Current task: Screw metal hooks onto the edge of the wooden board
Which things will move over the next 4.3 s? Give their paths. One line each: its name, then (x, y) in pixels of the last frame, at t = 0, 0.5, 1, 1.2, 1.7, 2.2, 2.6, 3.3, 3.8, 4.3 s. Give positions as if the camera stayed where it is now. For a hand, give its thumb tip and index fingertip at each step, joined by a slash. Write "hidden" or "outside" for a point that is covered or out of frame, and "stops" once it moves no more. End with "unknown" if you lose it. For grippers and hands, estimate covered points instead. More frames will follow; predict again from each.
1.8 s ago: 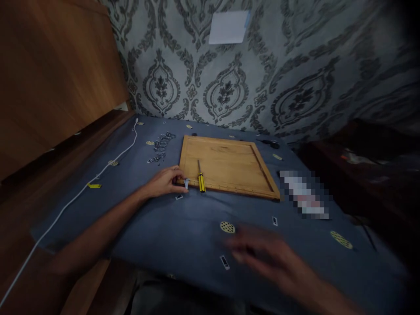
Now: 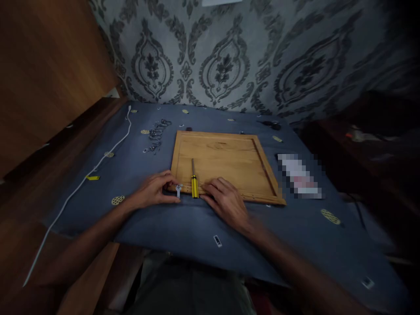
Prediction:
yellow and black screwdriver: (194, 182) (190, 178) (201, 163) (198, 149) (187, 168) (187, 168) (187, 168) (183, 170) (184, 168) (185, 167)
right hand: (201, 195)/(200, 191) (193, 195)/(183, 190) (205, 165)/(200, 160) (204, 141)/(203, 140) (190, 155)/(189, 155) (189, 157)/(188, 156) (188, 159)/(187, 157) (178, 163)/(184, 158) (174, 172)/(183, 164) (174, 175)/(186, 169)

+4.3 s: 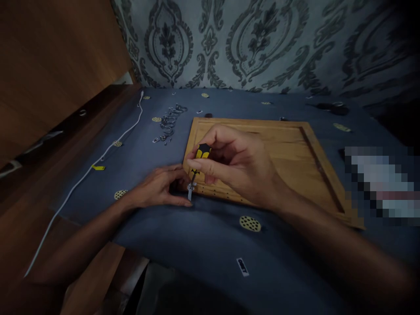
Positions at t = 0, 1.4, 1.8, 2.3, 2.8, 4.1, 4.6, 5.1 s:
right hand: (181, 170)/(201, 163) (191, 164)/(188, 157) (183, 166)/(197, 166) (180, 169)/(195, 165) (181, 172)/(195, 169) (186, 172)/(192, 170) (183, 172)/(191, 169) (180, 172)/(190, 169)

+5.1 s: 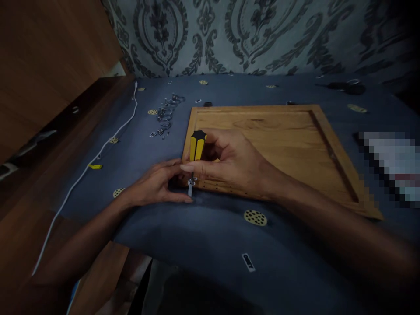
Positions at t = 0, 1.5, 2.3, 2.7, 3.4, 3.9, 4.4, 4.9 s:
yellow and black screwdriver: (196, 152) (197, 152) (204, 144) (217, 131) (205, 149) (205, 151) (202, 157) (198, 157)
left hand: (195, 200)/(192, 179) (194, 202)/(190, 182) (194, 203)/(189, 181) (195, 203)/(189, 183) (195, 203)/(187, 184) (195, 203)/(186, 183) (195, 202)/(190, 183) (194, 202)/(200, 173)
right hand: (176, 168)/(188, 164) (174, 168)/(186, 169) (173, 158)/(188, 158) (182, 149)/(195, 147) (176, 167)/(191, 167) (175, 169)/(191, 170) (178, 178)/(189, 180) (170, 175)/(189, 174)

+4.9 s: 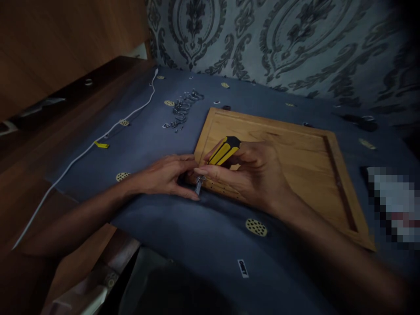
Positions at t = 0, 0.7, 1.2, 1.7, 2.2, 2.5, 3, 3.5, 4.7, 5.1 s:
yellow and black screwdriver: (220, 157) (259, 133) (238, 141) (227, 144) (225, 143) (227, 135) stops
left hand: (201, 201)/(210, 173) (203, 201)/(195, 182) (203, 201)/(195, 182) (202, 202)/(197, 181) (202, 203)/(195, 181) (204, 203)/(198, 180) (204, 204)/(198, 180) (205, 205)/(197, 180) (200, 200)/(194, 181) (201, 200)/(194, 182)
right hand: (192, 168)/(206, 171) (210, 140)/(219, 150) (205, 145)/(216, 154) (201, 147)/(214, 157) (202, 148)/(208, 156) (211, 136)/(218, 136) (202, 127)/(199, 130) (185, 129)/(182, 133) (204, 178)/(210, 184) (200, 180)/(206, 187)

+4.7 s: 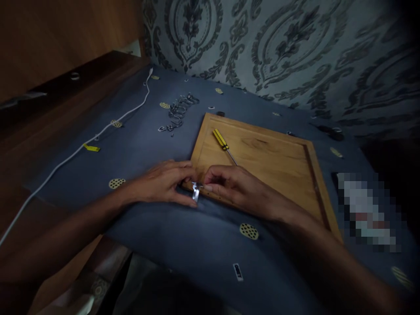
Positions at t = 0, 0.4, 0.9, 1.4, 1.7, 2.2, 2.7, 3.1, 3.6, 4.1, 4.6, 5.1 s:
right hand: (202, 186)/(207, 191) (199, 187)/(204, 193) (197, 187)/(201, 191) (196, 186)/(202, 193) (194, 187)/(201, 194) (213, 196)/(212, 190) (219, 198)/(216, 198) (219, 197)/(214, 196) (226, 187)/(221, 192) (205, 192)/(197, 192) (201, 192)/(192, 192) (201, 192)/(190, 190)

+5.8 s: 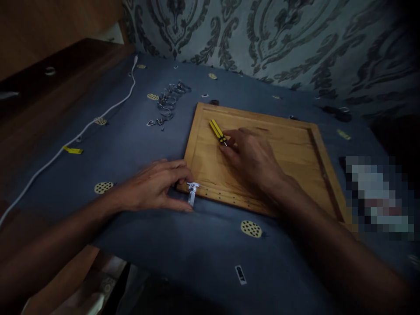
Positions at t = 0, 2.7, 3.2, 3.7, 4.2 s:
yellow and black screwdriver: (221, 137) (202, 161) (205, 158) (207, 157) hidden
right hand: (224, 145)/(219, 140) (196, 178)/(198, 176) (195, 176)/(198, 174) (192, 180)/(193, 173) unknown

